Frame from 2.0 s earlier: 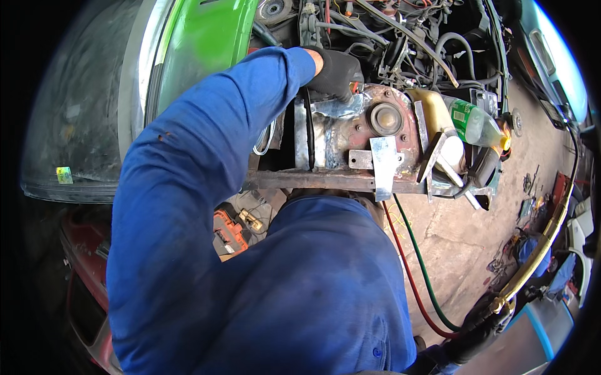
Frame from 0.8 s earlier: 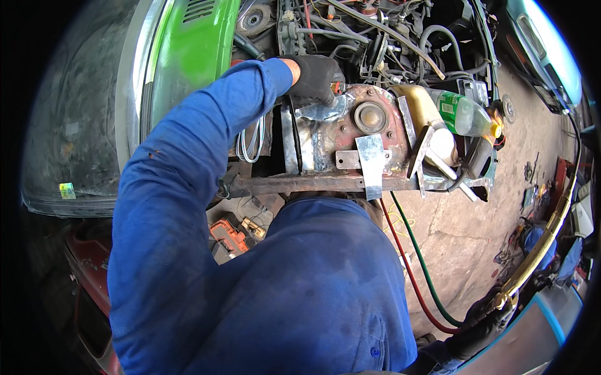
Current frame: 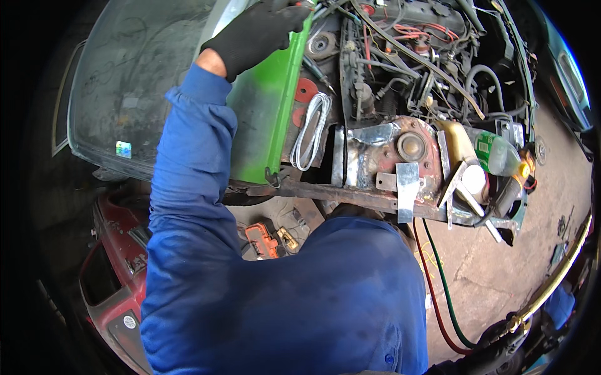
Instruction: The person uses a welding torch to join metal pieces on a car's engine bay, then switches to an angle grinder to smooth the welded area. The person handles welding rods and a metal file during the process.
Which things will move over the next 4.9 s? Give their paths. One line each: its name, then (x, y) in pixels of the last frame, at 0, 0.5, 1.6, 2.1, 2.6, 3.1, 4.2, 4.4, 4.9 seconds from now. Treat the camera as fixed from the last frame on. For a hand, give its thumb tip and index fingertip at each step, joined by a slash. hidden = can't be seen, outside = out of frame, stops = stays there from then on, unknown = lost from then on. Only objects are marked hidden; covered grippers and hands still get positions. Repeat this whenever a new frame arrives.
brass welding torch: (577, 248) (580, 247) (573, 251) (571, 246) (574, 224) (571, 238) (480, 285) (439, 287) (370, 269)
small orange lighter: (304, 5) (245, 68) hidden hidden hidden (244, 74) stops
left hand: (298, 42)/(307, 15) (240, 62)/(231, 47) (373, 84)/(376, 70) (324, 36)/(321, 33) (309, 25)/(307, 18) (313, 6)/outside (346, 298)/(347, 295) (352, 301)/(351, 299) (368, 266)/(365, 262)
right hand: (515, 319)/(521, 313) (528, 321)/(527, 311) (527, 322)/(526, 309) (527, 317)/(523, 308) (523, 308)/(524, 299) (526, 315)/(523, 301) (486, 344)/(487, 326) (459, 339)/(463, 322) (396, 307)/(402, 294)

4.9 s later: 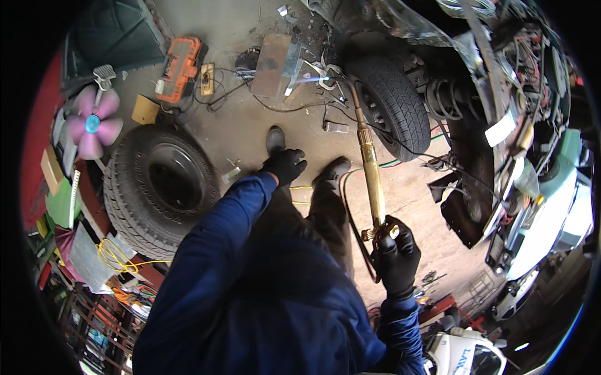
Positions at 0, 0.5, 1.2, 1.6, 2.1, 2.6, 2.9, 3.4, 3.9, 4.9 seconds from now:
brass welding torch: (369, 157) (340, 125) (351, 122) (348, 121) (382, 152) (530, 209) (547, 217) (544, 208) (543, 198) (548, 193)
long metal wrench with ring end: hidden hidden hidden hidden (301, 119) (520, 172) hidden hidden (554, 74) (548, 73)
left hand: (304, 162)/(301, 155) (341, 115)/(337, 111) (350, 111)/(351, 110) (342, 108)/(346, 106) (294, 133)/(297, 129) (535, 79)/(550, 51) unknown
right hand: (386, 233)/(385, 219) (349, 174)/(360, 168) (353, 166)/(363, 162) (359, 171)/(369, 162) (406, 241)/(413, 217) (505, 288)/(496, 272) (526, 281)/(517, 267) (531, 264)/(522, 258) (539, 253)/(528, 249) (554, 253)/(545, 248)

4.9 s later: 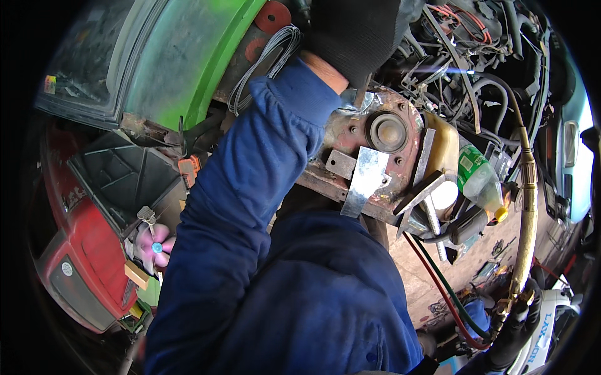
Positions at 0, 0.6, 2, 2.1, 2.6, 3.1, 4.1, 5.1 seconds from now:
brass welding torch: (530, 197) (523, 194) (438, 193) (436, 194) (477, 188) (464, 190) (428, 198) (425, 194)
left hand: outside outside/(380, 40) (352, 1)/(383, 49) (383, 26)/(399, 59) outside/(376, 52) (338, 35)/(366, 83) (342, 12)/(368, 62) outside/(370, 62)
right hand: (525, 299)/(526, 279) (524, 295)/(521, 277) (471, 285)/(467, 267) (467, 286)/(464, 267) (488, 288)/(482, 270) (478, 294)/(472, 276) (453, 289)/(450, 269) (449, 288)/(449, 268)

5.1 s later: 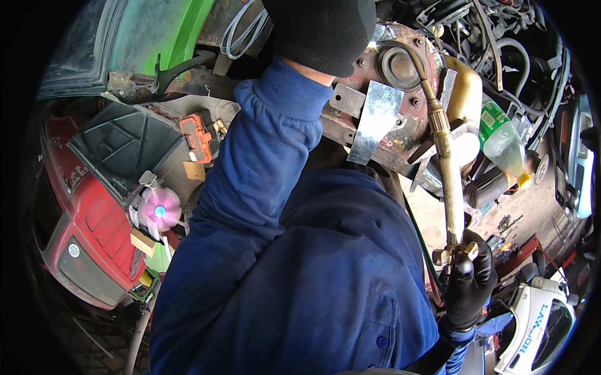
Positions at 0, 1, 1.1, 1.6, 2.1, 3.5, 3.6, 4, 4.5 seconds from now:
brass welding torch: (443, 145) (442, 146) (442, 146) (442, 146) (442, 146) (517, 149) (518, 151) (526, 156) (530, 157)
right hand: (467, 257)/(466, 234) (467, 258)/(464, 235) (466, 257)/(465, 235) (467, 257)/(465, 234) (466, 257)/(463, 235) (502, 274)/(493, 248) (502, 275)/(492, 249) (502, 275)/(494, 250) (503, 280)/(495, 251)

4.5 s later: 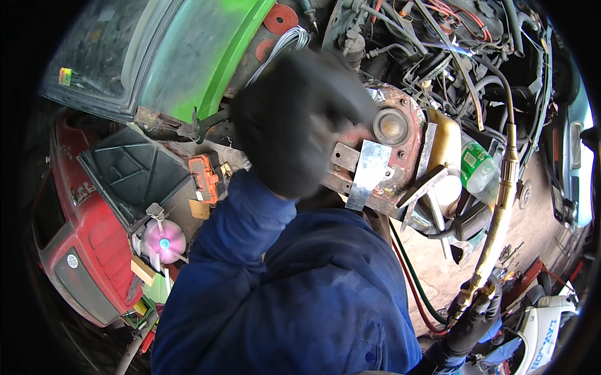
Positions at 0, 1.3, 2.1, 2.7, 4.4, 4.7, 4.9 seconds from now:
brass welding torch: (508, 186) (504, 220) (502, 214) (499, 208) (519, 217) (511, 212) (503, 208)
long metal wrench with ring end: hidden (415, 168) (405, 172) (399, 179) stops
coil of silver welding wire: (282, 49) (282, 49) (282, 49) (292, 46) (253, 163) (320, 262) (458, 339)
left hand: (353, 127)/(345, 109) (375, 221)/(381, 219) (363, 214)/(377, 208) (292, 68)/(284, 46) (256, 134)/(272, 133) (360, 256)/(374, 236) (457, 324)/(487, 305)
right hand: (490, 298)/(483, 275) (447, 332)/(448, 306) (454, 324)/(454, 297) (465, 312)/(462, 290) (491, 326)/(487, 306) (503, 318)/(495, 297) (510, 306)/(500, 285)

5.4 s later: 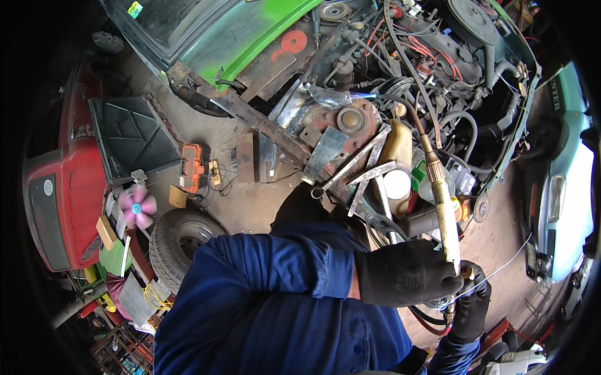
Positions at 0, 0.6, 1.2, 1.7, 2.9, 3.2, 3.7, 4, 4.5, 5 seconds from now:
brass welding torch: (439, 186) (437, 184) (435, 180) (434, 178) (433, 147) (422, 154) (412, 150) stops
coil of silver welding wire: (406, 258) (404, 239) (400, 233) (399, 230) (262, 163) (264, 171) (270, 164) stops
left hand: (439, 288)/(455, 278) (440, 283)/(453, 280) (440, 278)/(453, 275) (440, 277)/(454, 273) (278, 152)/(281, 133) (285, 166)/(289, 147) (291, 161)/(296, 143) (292, 159)/(296, 142) stops
right hand: (468, 278)/(457, 267) (472, 273)/(460, 266) (470, 266)/(459, 262) (469, 265)/(458, 260) (487, 215)/(474, 219) (474, 210)/(464, 216) (465, 206)/(456, 212) (463, 207)/(455, 211) stops

